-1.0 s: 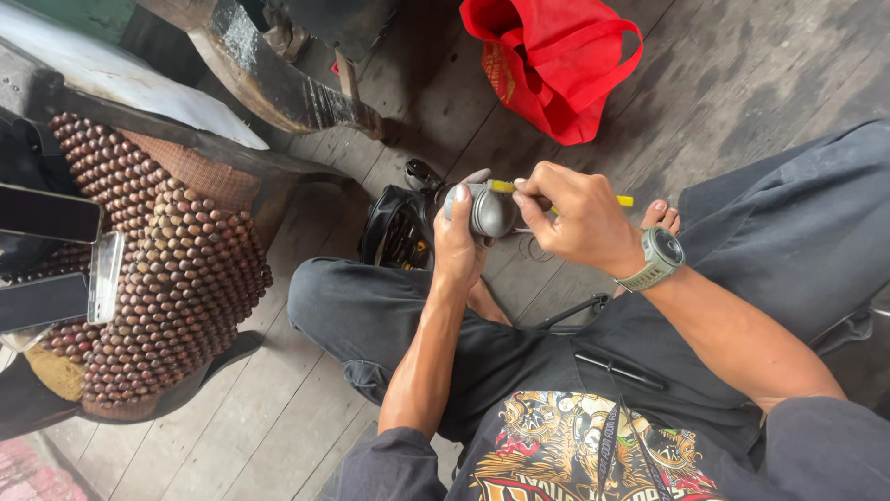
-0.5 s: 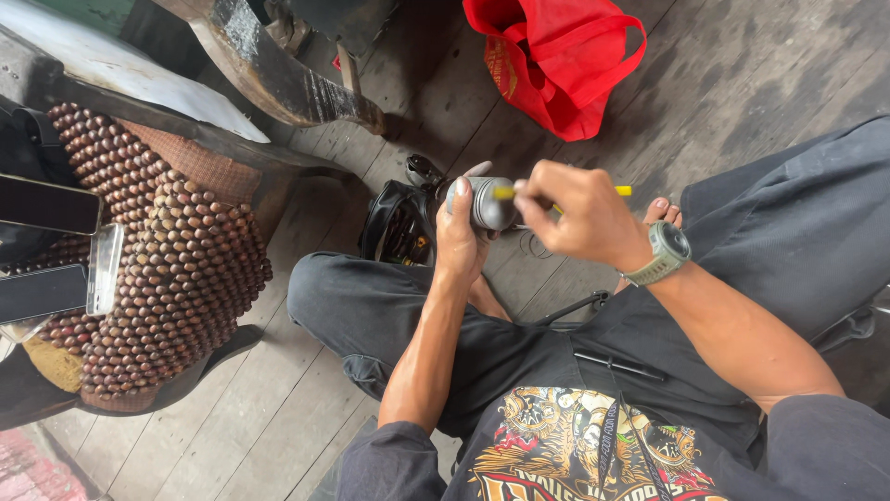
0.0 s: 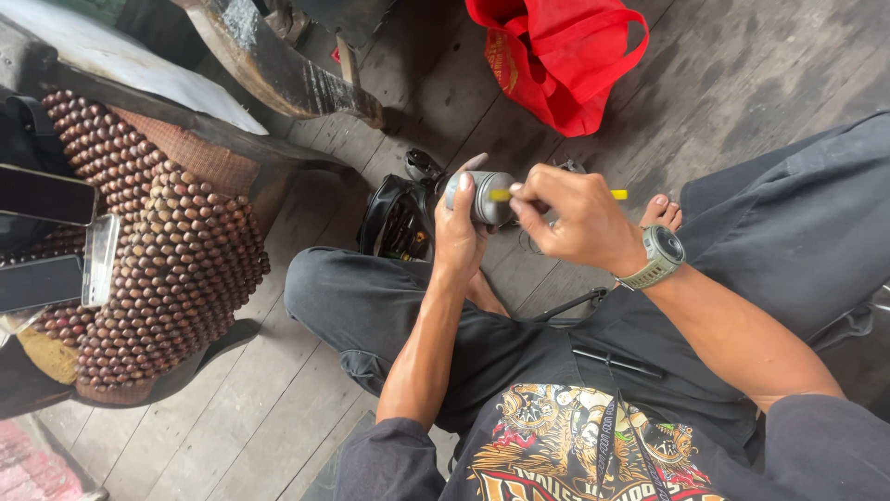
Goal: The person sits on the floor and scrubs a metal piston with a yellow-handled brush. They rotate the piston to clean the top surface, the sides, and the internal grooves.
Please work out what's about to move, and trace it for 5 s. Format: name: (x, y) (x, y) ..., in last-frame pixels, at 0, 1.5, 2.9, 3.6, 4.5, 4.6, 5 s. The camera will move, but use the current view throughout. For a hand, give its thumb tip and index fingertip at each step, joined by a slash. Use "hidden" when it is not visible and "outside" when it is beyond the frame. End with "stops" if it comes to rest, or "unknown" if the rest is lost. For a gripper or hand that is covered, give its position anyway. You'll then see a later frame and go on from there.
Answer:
silver metal piston: (485, 198) (478, 194) (477, 186) (474, 184) (477, 191) stops
left hand: (466, 175)/(480, 152) (469, 190)/(461, 153) (463, 192)/(452, 151) (457, 189)/(450, 155) (460, 187)/(457, 154) stops

